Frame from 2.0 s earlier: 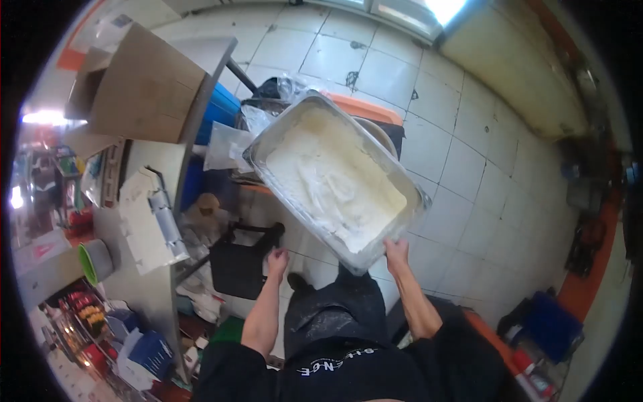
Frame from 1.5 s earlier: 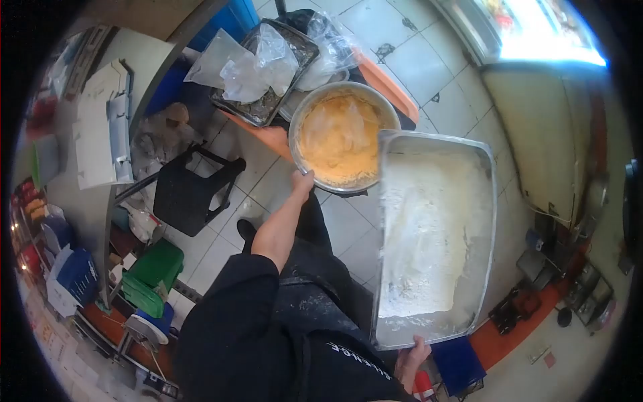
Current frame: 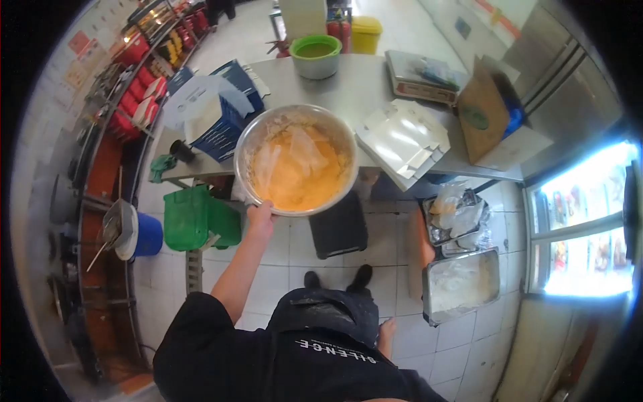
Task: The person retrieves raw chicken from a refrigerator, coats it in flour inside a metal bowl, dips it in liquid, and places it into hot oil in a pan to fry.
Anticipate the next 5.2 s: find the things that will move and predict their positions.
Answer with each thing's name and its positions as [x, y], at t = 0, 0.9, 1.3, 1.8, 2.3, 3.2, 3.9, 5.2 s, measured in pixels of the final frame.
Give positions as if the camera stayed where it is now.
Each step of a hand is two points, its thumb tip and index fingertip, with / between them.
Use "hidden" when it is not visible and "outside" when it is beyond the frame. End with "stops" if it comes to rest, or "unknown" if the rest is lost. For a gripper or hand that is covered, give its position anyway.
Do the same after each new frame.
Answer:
round metal bowl of orange flour: [296, 161] [310, 130] stops
left hand: [272, 203]/[268, 196] [292, 215]/[289, 207] [294, 104]/[288, 100] [288, 139]/[287, 124] [269, 109]/[271, 107] [280, 115]/[282, 117] [291, 116]/[296, 120] [280, 108]/[283, 102]
right hand: [389, 314]/[382, 321] [420, 180]/[417, 181] [349, 275]/[352, 280] [319, 139]/[324, 136] [283, 114]/[298, 109] [288, 123]/[296, 122] [304, 112]/[293, 111] [289, 114]/[296, 105]

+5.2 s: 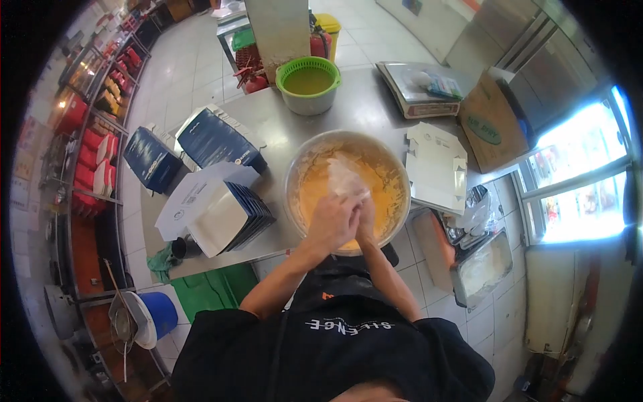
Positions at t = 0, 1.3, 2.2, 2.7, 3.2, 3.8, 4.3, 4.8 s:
left hand: [359, 215]/[359, 206] [318, 307]/[300, 303] outside outside unknown
right hand: [344, 199]/[348, 184] [348, 198]/[349, 194] outside outside unknown

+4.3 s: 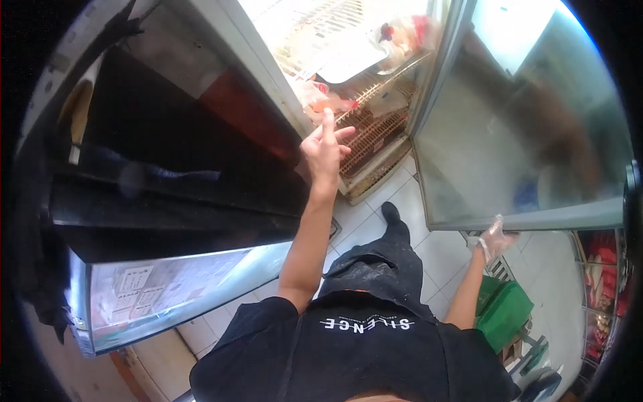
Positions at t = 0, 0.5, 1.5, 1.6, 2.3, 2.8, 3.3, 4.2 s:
glass refrigerator door: [522, 126] [502, 48] stops
clear plastic bag with red print: [323, 100] [329, 98] [356, 90] [357, 91] [370, 102] [379, 103] [383, 113] [476, 237]
left hand: [335, 115]/[335, 120] [335, 90]/[329, 96] [349, 129]/[346, 123] [343, 125]/[346, 114] [364, 129]/[353, 127] [368, 150]/[352, 143] [359, 172]/[348, 163] [445, 209]/[449, 199]
right hand: [497, 216]/[513, 230] [402, 120]/[399, 115] [366, 91]/[360, 91] [372, 85]/[367, 87] [426, 56]/[432, 49] [384, 73]/[368, 64] [416, 74]/[403, 61] [501, 249]/[494, 231]

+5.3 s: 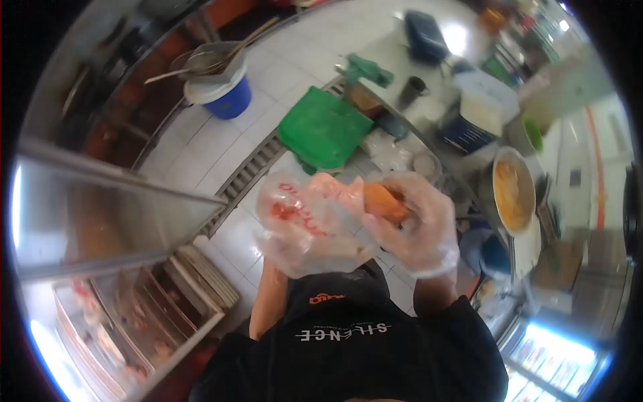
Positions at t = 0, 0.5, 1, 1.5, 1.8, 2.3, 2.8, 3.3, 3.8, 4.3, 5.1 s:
clear plastic bag with red print: [306, 226] [310, 185] [364, 144] [439, 139] [452, 145] [449, 157] [423, 212] [480, 179] [405, 148] [271, 153] [416, 104]
raw chicken drumstick: [367, 198] [358, 295] [429, 233] [498, 195] stops
raw chicken piece: hidden hidden hidden hidden hidden hidden hidden [489, 183] [519, 193] hidden hidden
left hand: [291, 218]/[294, 207] [302, 177]/[308, 170] [368, 148]/[372, 146] [430, 139]/[430, 140] [433, 138]/[432, 139] [409, 138]/[408, 138] [391, 176]/[391, 179] [449, 171]/[450, 177] [399, 142]/[403, 142] [264, 148]/[267, 143] [468, 180]/[467, 166]
right hand: [370, 218]/[378, 187] [415, 235]/[427, 185] [511, 177]/[518, 147] [515, 188]/[518, 193] [523, 157]/[519, 156] [436, 148]/[432, 139] [405, 196]/[404, 191] [491, 188]/[494, 182] [520, 192]/[519, 191] [515, 179]/[519, 179] [528, 187]/[515, 171]

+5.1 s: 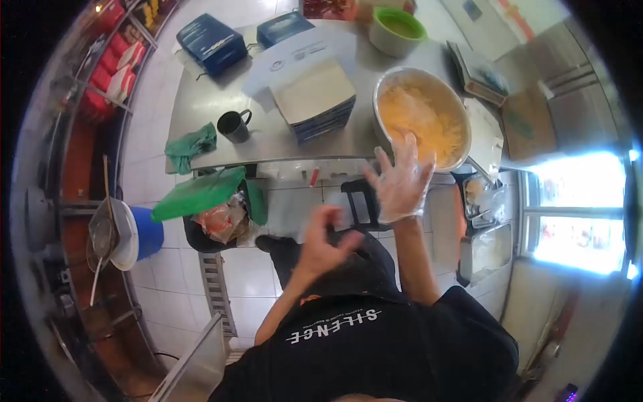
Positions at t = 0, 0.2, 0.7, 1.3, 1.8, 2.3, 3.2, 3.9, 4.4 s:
glass refrigerator door: [196, 367] [196, 367] [196, 367] [196, 367] [196, 367] [151, 378] [250, 338] [259, 388] [259, 388]
left hand: [348, 228]/[335, 210] [400, 229]/[401, 214] [400, 256]/[409, 240] [299, 250]/[299, 249] [276, 261]/[267, 265] [163, 352]/[160, 355] [286, 300]/[276, 303] [329, 217]/[321, 219] [332, 216]/[326, 216]
right hand: [440, 162]/[408, 137] [462, 174]/[440, 145] [461, 192]/[450, 173] [433, 93]/[431, 88] [392, 138]/[388, 125] [377, 142]/[378, 137] [383, 126]/[382, 121] [392, 139]/[399, 127] [392, 139]/[388, 131]

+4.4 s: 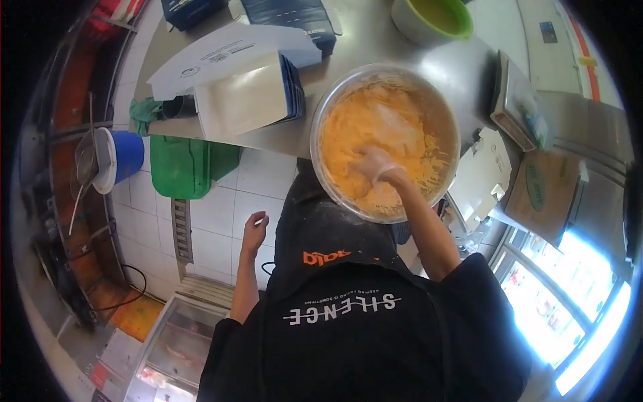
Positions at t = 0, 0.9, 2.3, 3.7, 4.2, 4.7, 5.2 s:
round metal bowl of orange flour: [385, 143] [385, 143] [385, 143] [385, 143] [398, 132] stops
left hand: [266, 218]/[263, 214] [258, 224]/[258, 222] [274, 223]/[275, 218] [321, 180]/[320, 171] [336, 164]/[328, 160] [342, 160]/[331, 155] [342, 158]/[334, 154]
right hand: [353, 165]/[358, 147] [343, 158]/[363, 141] [354, 171]/[362, 155] [329, 150]/[335, 134] [341, 131]/[354, 122] [365, 138]/[361, 130] [348, 140]/[352, 131]

